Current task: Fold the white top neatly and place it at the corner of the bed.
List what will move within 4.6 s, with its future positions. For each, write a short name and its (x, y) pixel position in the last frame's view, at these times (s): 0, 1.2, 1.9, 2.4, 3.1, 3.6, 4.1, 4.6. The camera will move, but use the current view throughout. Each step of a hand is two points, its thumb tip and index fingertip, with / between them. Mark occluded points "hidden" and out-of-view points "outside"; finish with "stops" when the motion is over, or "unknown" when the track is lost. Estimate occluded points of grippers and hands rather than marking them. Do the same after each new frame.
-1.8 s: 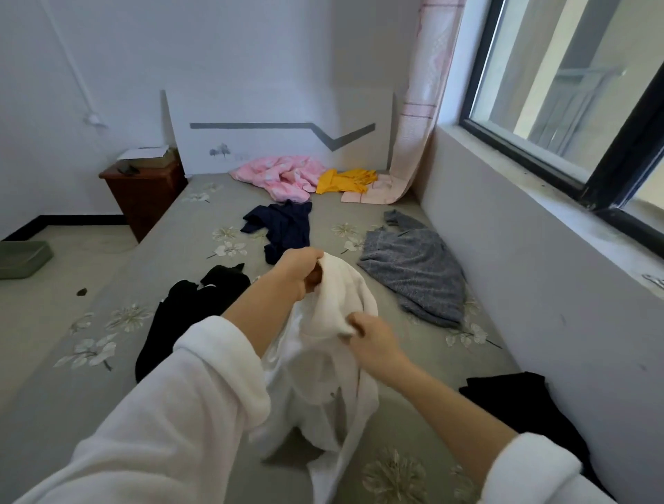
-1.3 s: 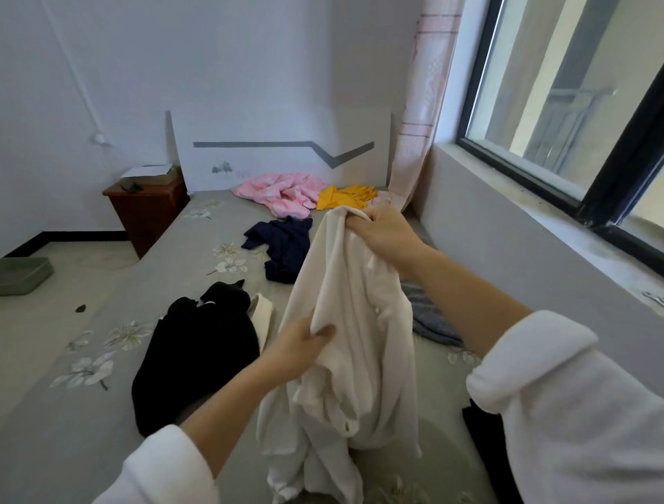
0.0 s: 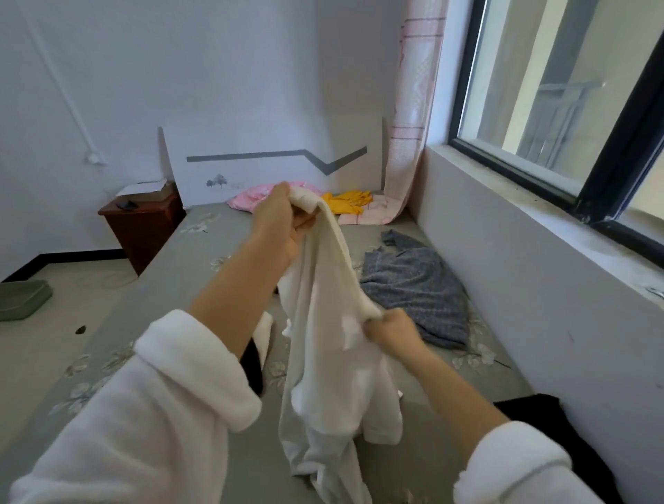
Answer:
white long-sleeved top: (332, 348) (331, 366) (315, 252) (324, 305) (345, 445) (350, 440) (355, 438) (342, 421)
left hand: (289, 190)/(302, 196) (214, 315)/(212, 306) (190, 188)/(203, 182) (204, 326)/(213, 311) outside outside (322, 406)/(318, 390) (297, 345)/(294, 340)
right hand: (367, 328)/(370, 338) (466, 289)/(472, 270) (431, 180)/(422, 187) (441, 289)/(437, 282) outside outside (395, 392)/(398, 384) (369, 345)/(370, 337)

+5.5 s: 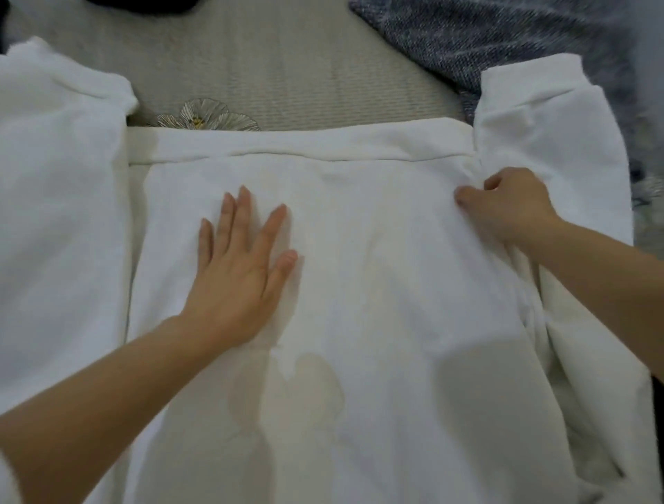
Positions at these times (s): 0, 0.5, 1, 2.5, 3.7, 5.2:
white long-sleeved top: (332, 338) (348, 355) (357, 430) (311, 428) (327, 384) (298, 370)
left hand: (288, 252)/(276, 200) (375, 368)/(357, 306) outside/(510, 486) outside (340, 345)/(342, 355) (237, 405)/(240, 343)
right hand: (465, 190)/(478, 198) (514, 276)/(520, 230) outside (483, 502)/(459, 464) outside/(495, 397) (369, 467)/(369, 395)

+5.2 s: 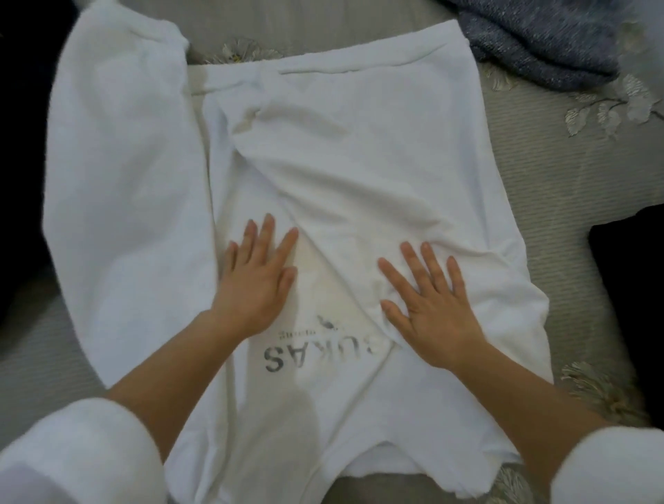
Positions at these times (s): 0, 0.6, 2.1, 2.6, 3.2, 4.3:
white long-sleeved top: (332, 244) (339, 268) (263, 256) (291, 257) (299, 280) (313, 303)
left hand: (292, 260)/(290, 221) (217, 273)/(166, 247) (207, 346)/(215, 308) (206, 372)/(202, 317) (114, 491)/(151, 435) outside/(254, 502)
right hand: (386, 298)/(385, 258) (279, 338)/(275, 291) (388, 154)/(389, 121) (359, 84)/(365, 70) (267, 332)/(267, 322) outside/(486, 475)

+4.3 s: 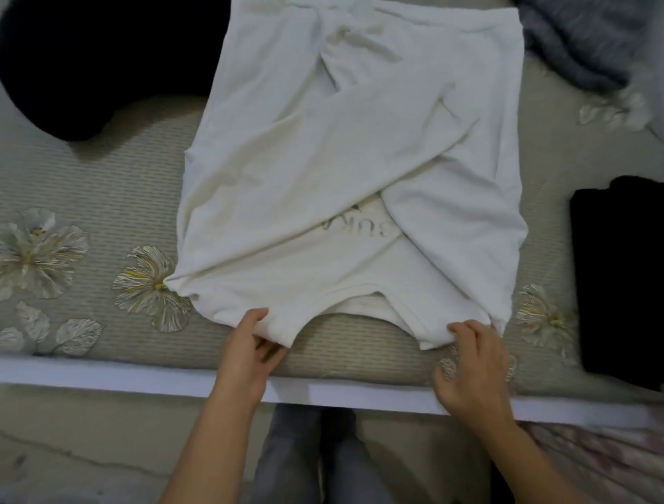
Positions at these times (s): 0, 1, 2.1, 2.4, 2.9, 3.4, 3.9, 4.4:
white long-sleeved top: (358, 166) (377, 184) (384, 223) (388, 197) (393, 114) (389, 99) (379, 113) (366, 131)
left hand: (270, 311)/(272, 305) (257, 326)/(266, 313) (274, 360)/(281, 375) (261, 307)/(265, 312) (257, 51)/(264, 60) outside (363, 108)/(354, 78) (367, 144)/(349, 116)
right hand: (437, 370)/(448, 331) (447, 339)/(460, 340) (488, 368)/(480, 378) (526, 325)/(519, 320) (543, 107)/(536, 106) (491, 30)/(488, 31) (436, 127)/(436, 103) (504, 162)/(544, 154)

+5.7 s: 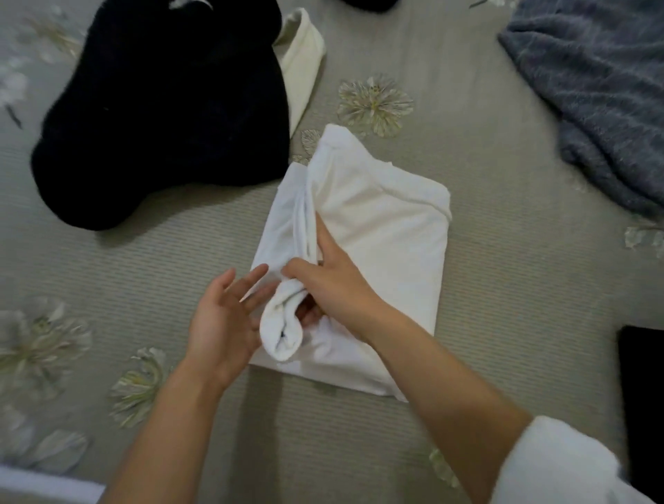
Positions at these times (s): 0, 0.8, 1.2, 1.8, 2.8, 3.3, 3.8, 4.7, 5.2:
white long-sleeved top: (358, 265) (344, 270) (337, 273) (314, 329) (350, 359) (646, 497) outside outside outside
left hand: (239, 272)/(273, 272) (243, 308)/(234, 278) (233, 316)/(201, 306) (222, 355)/(221, 343) (255, 380)/(252, 379) (593, 391)/(566, 375) outside outside outside
right hand: (282, 264)/(301, 208) (391, 384)/(389, 366) (388, 398)/(395, 366) (364, 379)/(360, 357) (447, 336)/(447, 318) outside outside outside outside

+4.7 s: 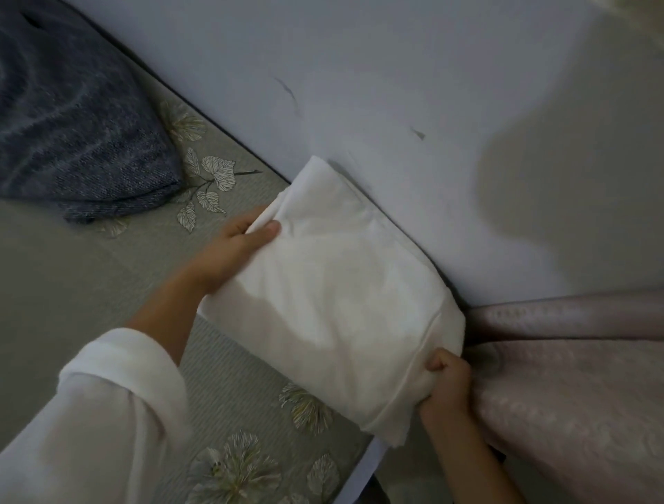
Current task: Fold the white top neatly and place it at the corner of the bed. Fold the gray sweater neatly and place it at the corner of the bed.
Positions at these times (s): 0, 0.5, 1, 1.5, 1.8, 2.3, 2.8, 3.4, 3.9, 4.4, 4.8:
white long-sleeved top: (337, 301) (340, 300) (333, 288) stops
gray knit sweater: (73, 119) (73, 119) (73, 119) (73, 119) (73, 119) (92, 129) (64, 204) (104, 479) outside outside outside
left hand: (282, 225)/(293, 218) (280, 230)/(261, 210) (327, 247)/(327, 216) (199, 250)/(188, 228) (103, 308)/(79, 292) (102, 312)/(80, 294) (29, 377)/(36, 361) outside unknown
right hand: (421, 364)/(444, 367) (403, 352)/(422, 345) (355, 297)/(377, 262) (289, 276)/(294, 247) (179, 259)/(177, 230) (114, 200)/(116, 183) (126, 332)/(123, 323) outside unknown

